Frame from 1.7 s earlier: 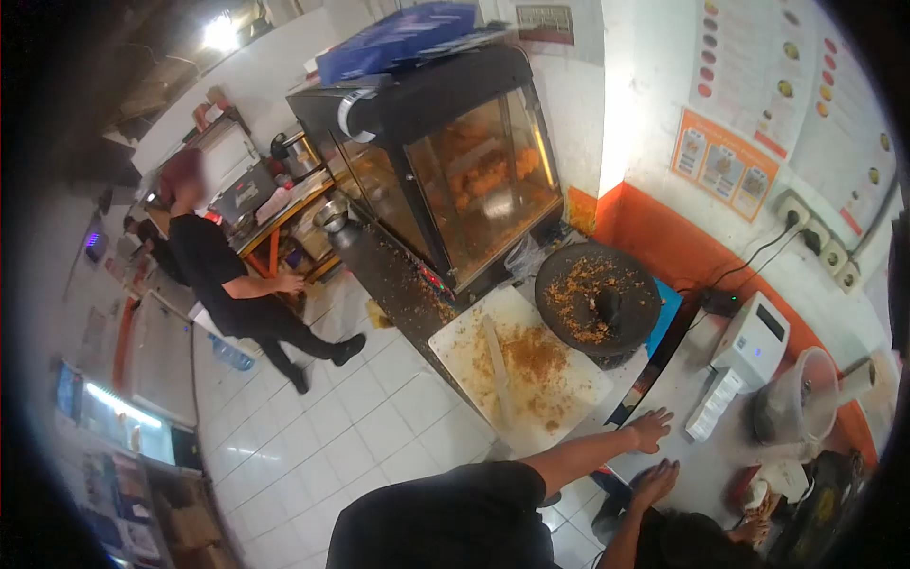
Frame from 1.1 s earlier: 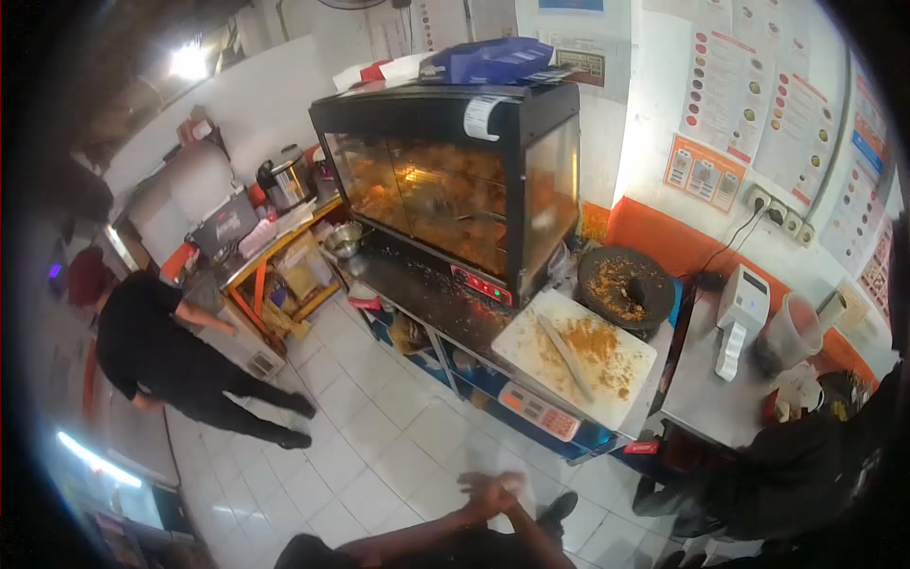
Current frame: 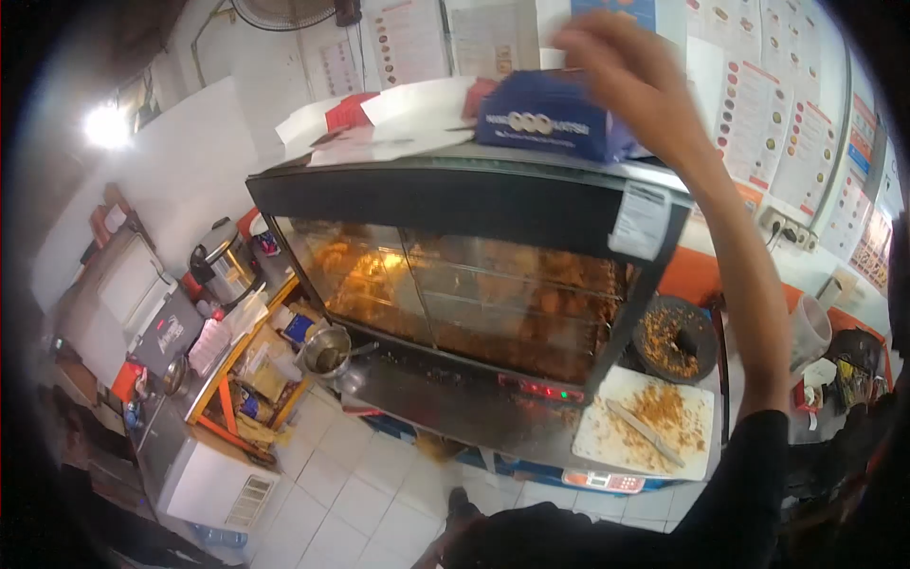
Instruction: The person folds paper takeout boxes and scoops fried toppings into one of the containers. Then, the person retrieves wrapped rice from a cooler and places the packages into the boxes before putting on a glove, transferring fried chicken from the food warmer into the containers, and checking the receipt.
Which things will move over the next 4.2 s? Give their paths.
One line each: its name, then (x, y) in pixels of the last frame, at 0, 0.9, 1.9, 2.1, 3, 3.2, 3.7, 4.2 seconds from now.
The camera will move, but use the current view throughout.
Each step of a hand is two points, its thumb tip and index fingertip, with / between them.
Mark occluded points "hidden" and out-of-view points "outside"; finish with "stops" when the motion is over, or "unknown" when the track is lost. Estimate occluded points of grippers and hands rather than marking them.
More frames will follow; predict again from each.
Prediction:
red paper takeout box: hidden (384, 84) (435, 510) (408, 560) (361, 501) (362, 499) (407, 494) (522, 488)
left hand: (464, 510)/(462, 500) (364, 361)/(371, 350) (403, 544)/(422, 525) (405, 561)/(424, 547) (337, 515)/(348, 513) (337, 519)/(342, 514) (386, 526)/(395, 519) (483, 521)/(502, 518)
right hand: (568, 49)/(555, 45) (410, 29)/(413, 28) (468, 533)/(489, 507) (427, 544)/(450, 524) (340, 520)/(340, 504) (335, 523)/(333, 508) (396, 533)/(393, 521) (578, 473)/(570, 450)

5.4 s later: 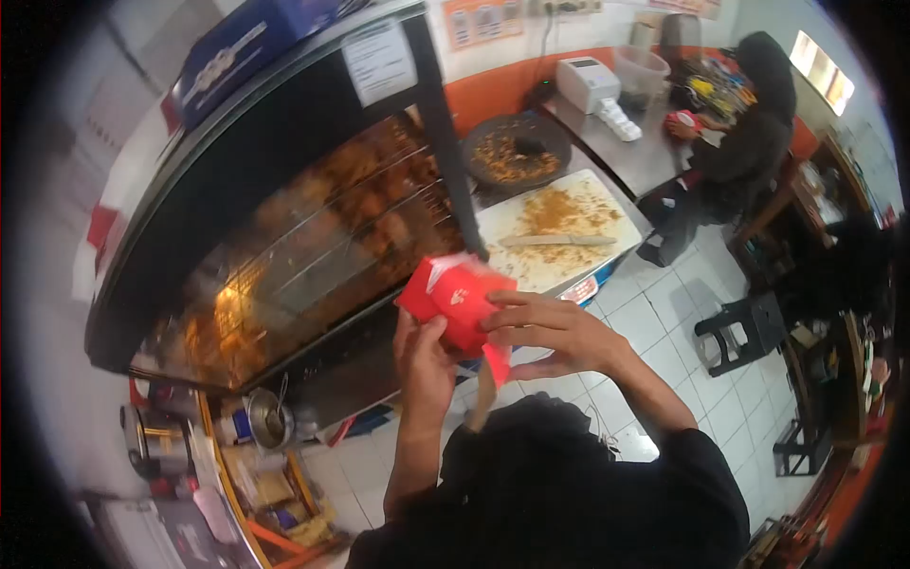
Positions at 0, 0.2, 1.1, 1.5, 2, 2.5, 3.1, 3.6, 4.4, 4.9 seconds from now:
red paper takeout box: (458, 304) (448, 308) (433, 328) (450, 343) (459, 367) (449, 310) (465, 307) stops
red paper takeout box: hidden hidden hidden hidden hidden hidden (136, 165) (135, 184) (59, 211) (293, 536)
left hand: (434, 317)/(424, 284) (427, 319)/(416, 285) (464, 334)/(453, 312) (477, 348)/(465, 325) (408, 368)/(423, 346) (458, 375)/(467, 357) (435, 391)/(432, 373) (452, 403)/(448, 387) (456, 391)/(453, 372) outside
right hand: (520, 382)/(496, 340) (502, 379)/(482, 338) (508, 358)/(485, 328) (505, 362)/(494, 334) (524, 413)/(505, 376) (431, 265)/(414, 258) (109, 133)/(114, 123) (147, 120)/(143, 106) unknown

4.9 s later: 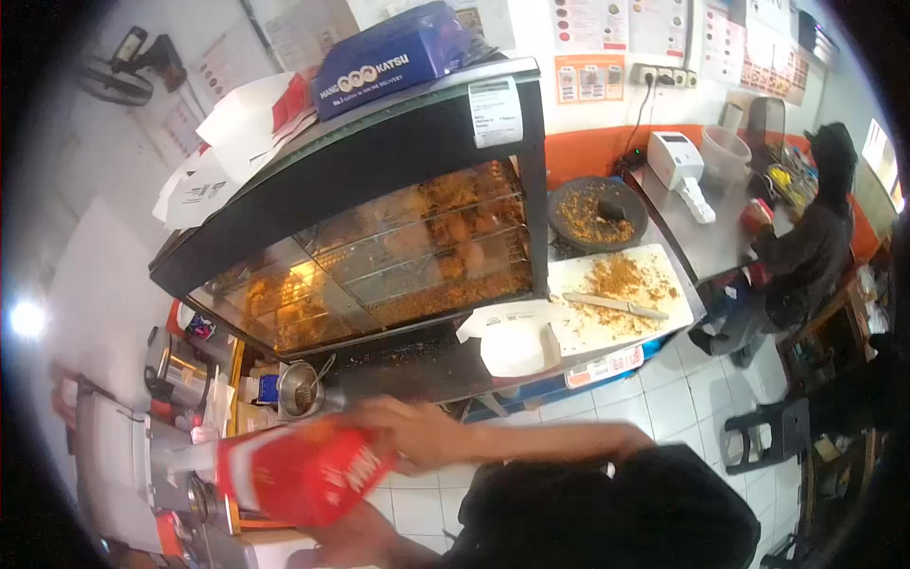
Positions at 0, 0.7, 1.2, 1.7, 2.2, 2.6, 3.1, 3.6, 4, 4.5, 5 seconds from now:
red paper takeout box: (303, 472) (537, 449) (477, 465) (442, 471) (426, 475) (407, 471) (408, 473) (401, 464) (401, 467) (410, 468) (415, 468)
left hand: outside/(262, 488) (520, 499)/(521, 489) (456, 498)/(458, 494) (442, 492)/(445, 487) (424, 498)/(432, 499) (412, 496)/(421, 502) (417, 503)/(420, 500) (415, 494)/(417, 492) (417, 494)/(416, 495) (421, 497)/(423, 498) (424, 503)/(426, 498)
right hand: (378, 461)/(359, 436) (548, 478)/(548, 437) (477, 480)/(469, 449) (459, 485)/(451, 461) (434, 494)/(429, 478) (417, 496)/(412, 482) (427, 489)/(420, 484) (431, 480)/(416, 472) (432, 486)/(417, 480) (438, 489)/(423, 479) (445, 491)/(427, 478)

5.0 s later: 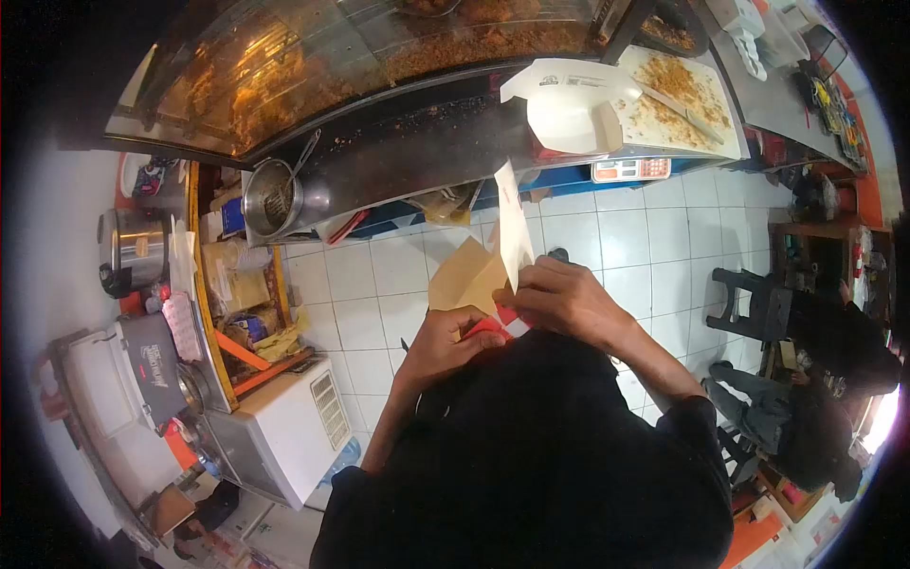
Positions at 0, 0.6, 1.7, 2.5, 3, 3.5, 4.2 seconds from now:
red paper takeout box: (483, 282) (493, 283) (517, 238) (558, 181) (569, 127) (572, 125) (385, 179)
left hand: (503, 338)/(499, 327) (513, 332)/(504, 323) (521, 325)/(531, 318) (570, 254)/(567, 181) (626, 155)/(620, 123) (669, 183)/(646, 133) (441, 276)/(379, 245)
right hand: (535, 314)/(513, 297) (534, 308)/(527, 301) (650, 205)/(625, 172) (677, 280)/(681, 210) (679, 229)/(679, 185) (696, 214)/(697, 184) (530, 235)/(516, 222)

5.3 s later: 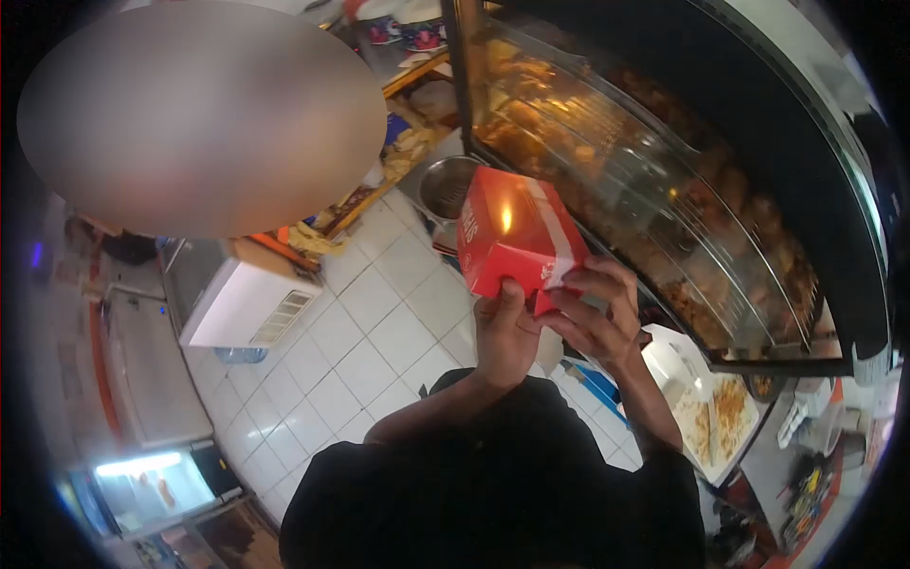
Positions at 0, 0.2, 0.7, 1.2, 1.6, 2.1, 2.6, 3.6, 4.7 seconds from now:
red paper takeout box: (518, 238) (540, 243) (567, 296) (602, 305) (610, 311) stops
red paper takeout box: hidden hidden hidden hidden hidden (828, 65) (770, 19) (565, 502) (521, 524)
left hand: (504, 285)/(524, 258) (543, 274)/(561, 256) (554, 262)/(567, 259) (576, 302)/(590, 314) (554, 326)/(546, 288) (558, 329)/(550, 299) (484, 353)/(479, 336) outside (514, 543)/(518, 537)
right hand: (542, 322)/(553, 297) (568, 306)/(582, 284) (568, 373)/(588, 335) (637, 298)/(634, 279) (730, 353)/(736, 348) unknown

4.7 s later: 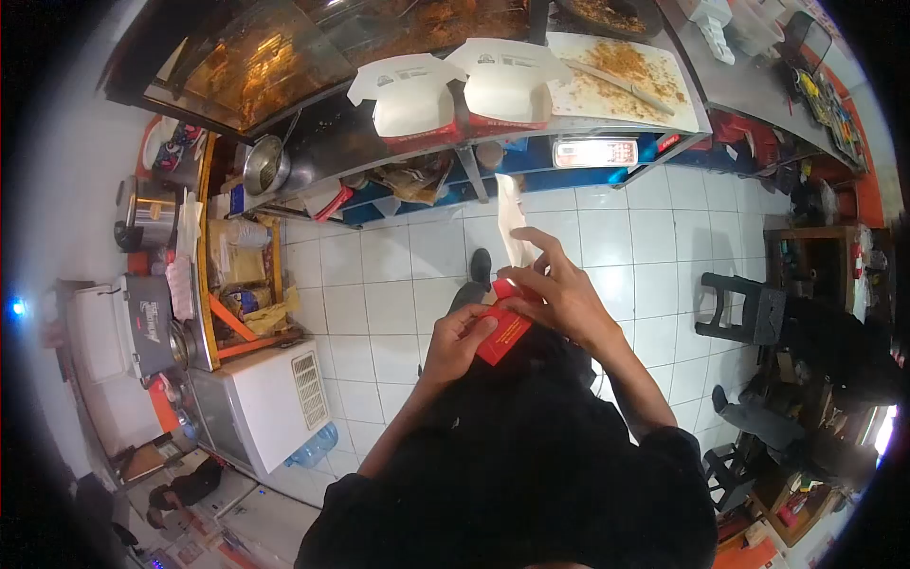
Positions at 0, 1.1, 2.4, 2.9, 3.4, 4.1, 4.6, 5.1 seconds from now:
red paper takeout box: (509, 306) (506, 308) (294, 194) (269, 180) (328, 204) (351, 153) stops
left hand: (493, 321)/(498, 314) (522, 347)/(520, 336) (219, 193)/(236, 184) (200, 204)/(212, 185) (263, 198)/(276, 185) (252, 194)/(258, 195) (230, 196)/(233, 201) unknown
right hand: (515, 307)/(509, 281) (538, 344)/(534, 333) (261, 226)/(243, 200) (244, 215)/(227, 192) (286, 224)/(277, 183) (295, 117)/(286, 116) (214, 26)/(207, 20) unknown

